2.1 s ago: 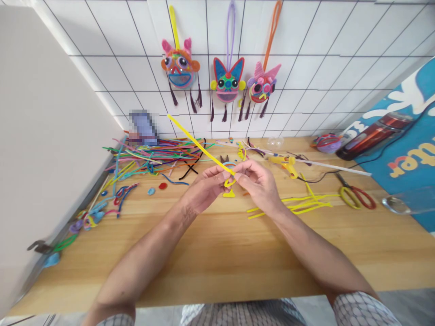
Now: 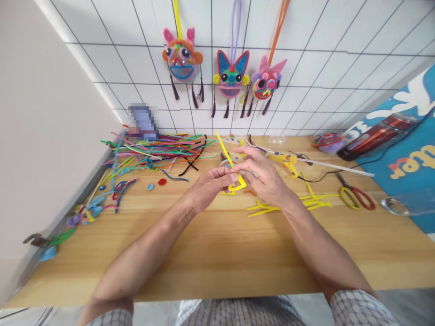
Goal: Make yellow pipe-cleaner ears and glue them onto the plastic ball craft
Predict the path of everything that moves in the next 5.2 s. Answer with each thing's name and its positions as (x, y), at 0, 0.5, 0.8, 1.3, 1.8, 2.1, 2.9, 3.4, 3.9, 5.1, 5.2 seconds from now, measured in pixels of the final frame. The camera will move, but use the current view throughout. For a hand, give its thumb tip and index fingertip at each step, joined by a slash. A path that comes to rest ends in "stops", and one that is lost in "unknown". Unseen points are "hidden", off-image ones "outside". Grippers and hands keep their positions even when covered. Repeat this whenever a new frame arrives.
yellow pipe cleaner: (231, 164) (240, 178) (239, 173) (237, 171) (235, 169) (232, 168) (232, 169) (232, 170) (231, 167) (231, 172) (231, 172)
left hand: (241, 175)/(237, 181) (240, 177)/(236, 182) (244, 182)/(235, 183) (240, 175)/(235, 177) (239, 172)/(232, 176) (238, 171)/(231, 177) (238, 172)/(233, 175) (238, 173)/(232, 168) (234, 167)/(229, 166) (232, 165)/(228, 169) (231, 165)/(227, 169)

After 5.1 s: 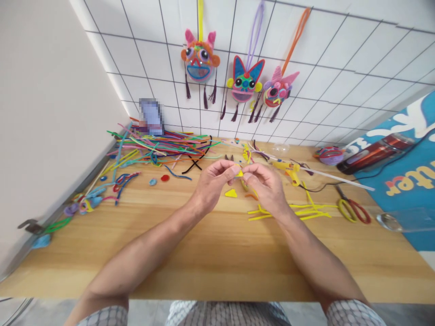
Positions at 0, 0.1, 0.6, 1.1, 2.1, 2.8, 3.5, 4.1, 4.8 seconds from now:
yellow pipe cleaner: (240, 174) (240, 174) (241, 171) (241, 177) (247, 166) (244, 154) (247, 155) (250, 157) (254, 158)
left hand: (244, 167)/(237, 171) (243, 167)/(236, 171) (239, 168)/(242, 169) (238, 172)/(239, 175) (243, 171)/(237, 171) (247, 178)/(240, 175) (244, 177)/(241, 177) (249, 181)/(244, 181) (247, 177)/(243, 176)
right hand: (243, 175)/(240, 176) (241, 175)/(239, 177) (240, 175)/(246, 179) (239, 178)/(244, 182) (254, 168)/(252, 162) (244, 170)/(243, 172) (245, 170)/(244, 172) (245, 172)/(244, 171) (244, 169)/(247, 171)

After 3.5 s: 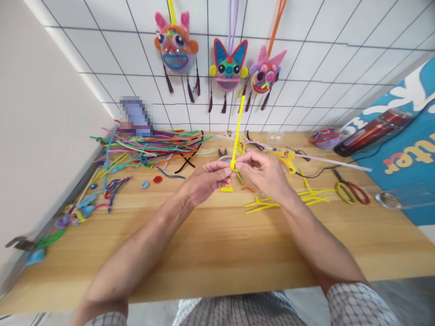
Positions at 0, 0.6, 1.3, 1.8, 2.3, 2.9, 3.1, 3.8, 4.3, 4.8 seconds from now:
yellow pipe cleaner: (236, 148) (239, 149) (242, 150) (240, 151) (242, 155) (230, 164) (230, 163) (233, 161) stops
left hand: (234, 171)/(231, 171) (239, 174)/(235, 175) (236, 171)/(233, 170) (238, 170)/(233, 174) (239, 173)/(233, 177) (229, 161)/(226, 167) (231, 161)/(227, 167) (231, 159)/(228, 165) (231, 160)/(229, 164) (231, 164)/(230, 162)
right hand: (234, 164)/(234, 166) (234, 166)/(234, 165) (233, 163)/(238, 164) (233, 167)/(236, 168) (235, 161)/(241, 164) (233, 168)/(229, 168) (230, 167)/(231, 169) stops

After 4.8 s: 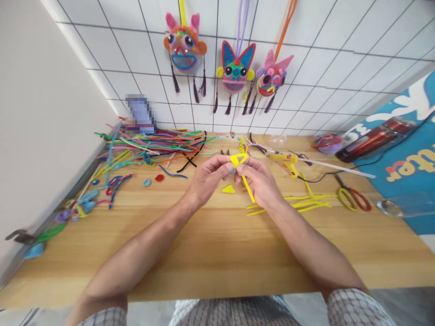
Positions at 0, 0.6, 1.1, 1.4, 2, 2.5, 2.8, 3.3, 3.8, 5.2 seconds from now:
left hand: (236, 165)/(234, 163) (236, 165)/(234, 164) (232, 158)/(229, 165) (233, 159)/(231, 164) (233, 161)/(232, 167) (236, 162)/(231, 167) (234, 162)/(229, 166) (234, 161)/(227, 170) (231, 158)/(225, 170) (243, 171)/(235, 173)

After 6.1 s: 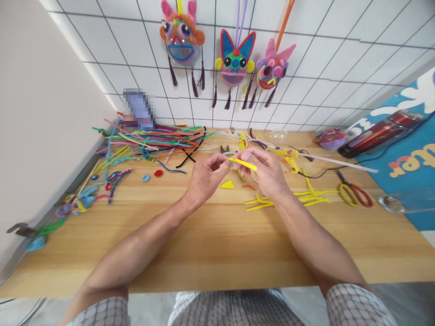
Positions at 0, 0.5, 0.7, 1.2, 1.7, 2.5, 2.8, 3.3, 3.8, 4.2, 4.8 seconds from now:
yellow pipe cleaner: (239, 162) (233, 156) (233, 155) (235, 158) (236, 157) (230, 157) (232, 158) (235, 158) (238, 154) (230, 159) (224, 188)
left hand: (232, 162)/(230, 168) (232, 154)/(229, 162) (232, 155)/(230, 162) (228, 155)/(229, 163) (233, 155)/(229, 161) (227, 153)/(220, 162) (230, 154)/(222, 163) (233, 156)/(225, 165) (232, 165)/(234, 157) (234, 170)/(228, 172) (233, 199)/(224, 198)
right hand: (240, 153)/(235, 161) (230, 163)/(227, 161) (233, 162)/(228, 162) (228, 158)/(236, 159) (228, 162)/(240, 171) (228, 164)/(233, 169) (228, 163)/(236, 170) (229, 165)/(239, 170) (235, 160)/(241, 169) (238, 159)/(239, 172) (232, 193)/(233, 194)

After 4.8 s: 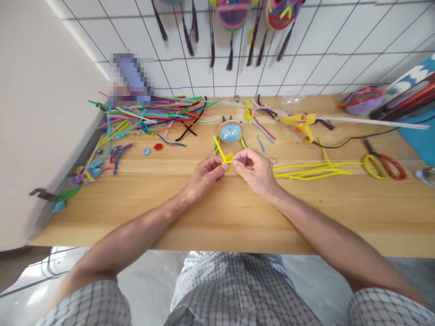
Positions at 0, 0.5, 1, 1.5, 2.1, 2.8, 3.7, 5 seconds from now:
yellow pipe cleaner: (224, 157) (224, 164) (230, 167) (227, 175) (226, 170) stops
left hand: (232, 166)/(224, 169) (232, 173)/(227, 178) (230, 173)/(226, 178) (222, 165)/(225, 170) (221, 164)/(224, 166) (221, 170)/(226, 170) (226, 169)/(229, 169) (223, 166)/(225, 170)
right hand: (232, 162)/(234, 163) (225, 171)/(224, 165) (226, 169)/(227, 171) (230, 174)/(223, 171) (227, 170)/(231, 171) (225, 170)/(234, 178) (223, 175)/(238, 179) (223, 177)/(229, 179)

